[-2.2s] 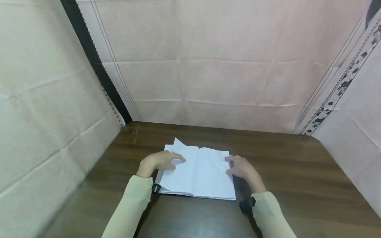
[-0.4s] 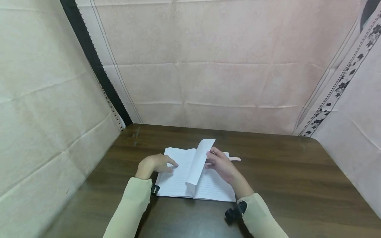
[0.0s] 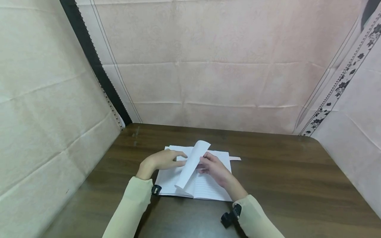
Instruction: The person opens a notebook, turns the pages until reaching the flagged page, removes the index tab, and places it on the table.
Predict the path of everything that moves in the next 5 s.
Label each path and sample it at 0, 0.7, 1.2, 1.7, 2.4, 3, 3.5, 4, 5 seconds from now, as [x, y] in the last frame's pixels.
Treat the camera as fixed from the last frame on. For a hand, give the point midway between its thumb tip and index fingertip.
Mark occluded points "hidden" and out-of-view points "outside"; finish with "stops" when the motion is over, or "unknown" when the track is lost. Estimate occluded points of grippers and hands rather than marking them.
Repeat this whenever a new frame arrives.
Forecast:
left hand: [185, 162] [193, 162] [183, 157] [176, 154] [173, 151] [173, 165] [171, 166] [174, 167] [198, 162]
right hand: [198, 160] [193, 161] [202, 161] [217, 160] [224, 162] [222, 163] [222, 156] [220, 152] [197, 162]

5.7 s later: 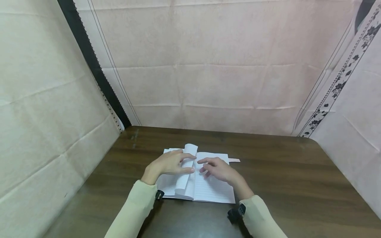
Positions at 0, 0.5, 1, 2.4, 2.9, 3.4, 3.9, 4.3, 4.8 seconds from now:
left hand: [194, 165] [183, 164] [179, 164] [173, 165] [173, 165] [173, 166] [174, 169] [178, 166] [191, 158]
right hand: [200, 165] [222, 165] [223, 167] [223, 172] [224, 169] [224, 167] [218, 158] [211, 157] [199, 162]

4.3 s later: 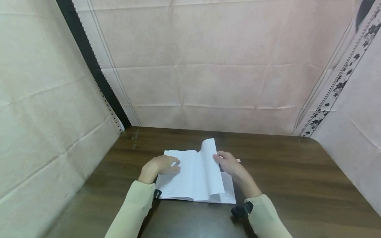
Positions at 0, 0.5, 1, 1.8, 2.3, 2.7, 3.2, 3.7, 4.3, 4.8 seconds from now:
left hand: [179, 166] [192, 158] [195, 162] [182, 160] [181, 166] [177, 172] [174, 172] [176, 171] [194, 168] [209, 179]
right hand: [211, 157] [200, 162] [192, 164] [195, 169] [217, 158] [230, 155] [228, 157] [227, 163] stops

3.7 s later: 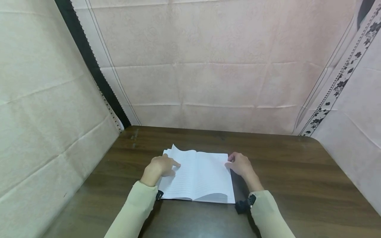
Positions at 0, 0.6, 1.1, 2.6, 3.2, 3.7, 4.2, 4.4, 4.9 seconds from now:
pale pink index tab: hidden hidden [232, 160] [233, 158] [244, 162] [254, 170] stops
left hand: [175, 171] [193, 167] [208, 179] [215, 179] unknown
right hand: [226, 162] [226, 161] [225, 160] [231, 159] [241, 163] [253, 171] stops

